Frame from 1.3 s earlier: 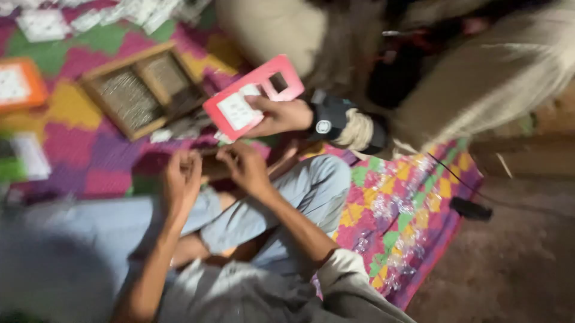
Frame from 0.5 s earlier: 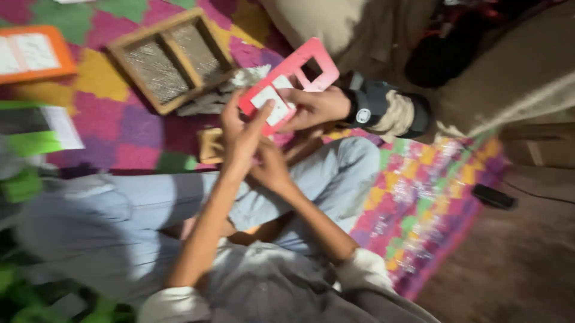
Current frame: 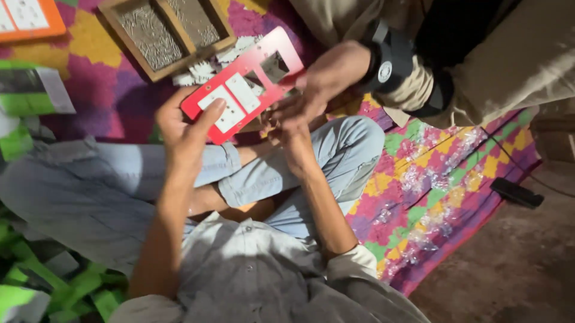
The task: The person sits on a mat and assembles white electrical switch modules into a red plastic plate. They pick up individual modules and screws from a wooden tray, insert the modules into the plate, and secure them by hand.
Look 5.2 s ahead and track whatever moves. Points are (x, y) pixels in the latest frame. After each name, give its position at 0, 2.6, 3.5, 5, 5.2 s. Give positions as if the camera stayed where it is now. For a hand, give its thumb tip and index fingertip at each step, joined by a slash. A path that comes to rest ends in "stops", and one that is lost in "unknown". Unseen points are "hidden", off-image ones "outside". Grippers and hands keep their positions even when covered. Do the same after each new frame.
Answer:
red plastic switch plate with white modules: (243, 85) (176, 131) hidden (126, 108) (131, 114)
left hand: (220, 107)/(215, 96) (191, 123)/(180, 128) (175, 121)/(171, 120) (125, 132)/(136, 111) (122, 135)/(127, 110)
right hand: (287, 114)/(278, 110) (479, 175)/(500, 173) (464, 141)/(489, 142) (251, 69)/(260, 64) (286, 110)/(289, 104)

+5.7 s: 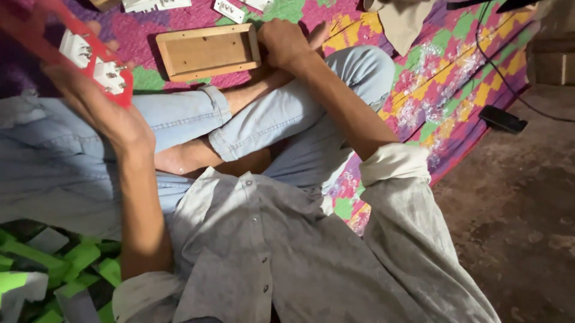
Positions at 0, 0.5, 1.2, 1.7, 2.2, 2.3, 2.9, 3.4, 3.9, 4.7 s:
red plastic switch plate with white modules: (67, 45) (63, 33) (113, 36) (62, 41) (78, 43) (78, 44) (137, 40) (151, 44) stops
left hand: (71, 78)/(63, 40) (65, 73)/(76, 36) (82, 62)/(138, 30) (51, 84)/(86, 37) (59, 81)/(101, 41) (59, 83)/(98, 43) (109, 63)/(150, 40) (121, 55)/(157, 33) (125, 53)/(159, 33) (126, 55)/(157, 33)
right hand: (269, 56)/(267, 46) (275, 60)/(266, 47) outside outside outside outside (215, 11)/(214, 10) (195, 60)/(189, 47) (188, 60)/(185, 48) (185, 61)/(185, 49)

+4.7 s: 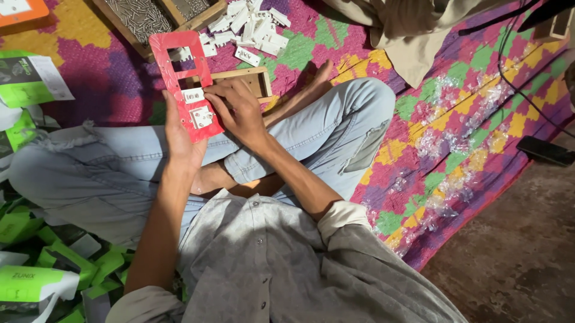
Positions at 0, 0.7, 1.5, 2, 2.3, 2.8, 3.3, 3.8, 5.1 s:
red plastic switch plate with white modules: (186, 86) (187, 85) (193, 86) (197, 88) (185, 84) (174, 83) (175, 81) (175, 81) (198, 72)
left hand: (163, 94)/(189, 77) (165, 95)/(189, 76) (169, 93)/(196, 77) (171, 94)/(197, 81) (160, 96)/(188, 80) (151, 94)/(181, 77) (148, 92)/(180, 76) (149, 93)/(180, 75) (192, 98)/(183, 83)
right hand: (209, 98)/(209, 88) (212, 96)/(211, 87) (208, 95)/(215, 93) (207, 102)/(218, 94) (205, 116)/(212, 83) (200, 124)/(203, 93) (202, 124)/(206, 88) (199, 122)/(205, 93) (205, 114)/(206, 78)

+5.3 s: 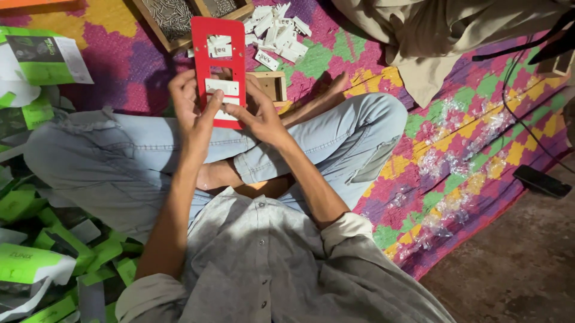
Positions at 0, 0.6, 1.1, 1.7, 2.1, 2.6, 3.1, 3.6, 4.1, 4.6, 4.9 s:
red plastic switch plate with white modules: (220, 73) (178, 79) (150, 83) (163, 79) (202, 82) (212, 88) (217, 92) (205, 87) (182, 71) (220, 69) (218, 93)
small metal screw: hidden hidden hidden (200, 6) (245, 86) (230, 102) hidden hidden hidden hidden hidden
left hand: (218, 95)/(202, 79) (198, 88)/(183, 79) (172, 89)/(152, 85) (183, 85)/(167, 78) (220, 92)/(206, 83) (225, 102)/(214, 88) (224, 104)/(219, 93) (212, 97)/(206, 86) (194, 90)/(177, 69) (238, 119)/(212, 84) (234, 117)/(229, 87)
right hand: (226, 110)/(226, 78) (218, 74)/(208, 52) (185, 10)/(170, 3) (202, 13)/(213, 12) (255, 84)/(249, 80) (235, 99)/(237, 96) (232, 105)/(237, 93) (230, 97)/(229, 87) (234, 94)/(224, 94) (273, 73)/(266, 74) (262, 82)/(260, 80)

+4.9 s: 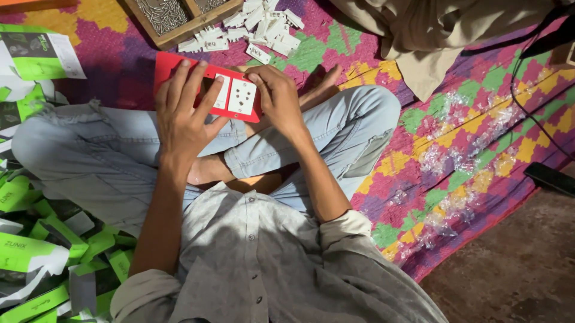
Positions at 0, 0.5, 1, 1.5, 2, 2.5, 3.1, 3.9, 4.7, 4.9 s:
red plastic switch plate with white modules: (208, 87) (227, 107) (148, 80) (164, 80) (182, 78) (215, 92) (216, 93) (219, 92) stops
left hand: (226, 111)/(218, 81) (243, 130)/(223, 90) (113, 84)/(154, 63) (131, 82)/(174, 62) (148, 74)/(197, 68) (186, 83)/(229, 79) (185, 84)/(226, 77) (187, 84)/(231, 79) (190, 82)/(233, 82) (192, 85)/(237, 83)
right hand: (253, 75)/(250, 74) (261, 72)/(255, 75) outside outside (242, 47)/(244, 47) (240, 91)/(236, 80) (233, 89)/(232, 82) (236, 88)/(235, 81) (237, 91)/(238, 87) (239, 90)/(243, 90)

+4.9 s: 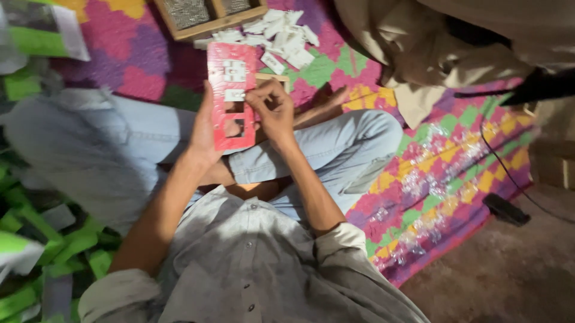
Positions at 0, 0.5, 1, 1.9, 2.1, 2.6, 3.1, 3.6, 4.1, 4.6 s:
red plastic switch plate with white modules: (232, 96) (242, 95) (220, 85) (212, 85) (212, 85) (210, 85) (209, 85) (236, 77) (241, 84) (255, 127)
left hand: (204, 84)/(247, 88) (215, 81)/(247, 78) (192, 80)/(237, 81) (178, 76)/(224, 74) (177, 76)/(225, 73) (177, 76)/(224, 71) (176, 76)/(220, 71) (213, 87)/(208, 66) (227, 95)/(218, 71) (234, 108)/(223, 82)
right hand: (248, 95)/(252, 96) (259, 92)/(261, 98) (236, 106)/(247, 90) (227, 113)/(234, 93) (227, 112)/(241, 86) (224, 111)/(235, 86) (223, 113)/(232, 93) (242, 97)/(246, 73) (254, 87)/(248, 78) (264, 115)/(254, 108)

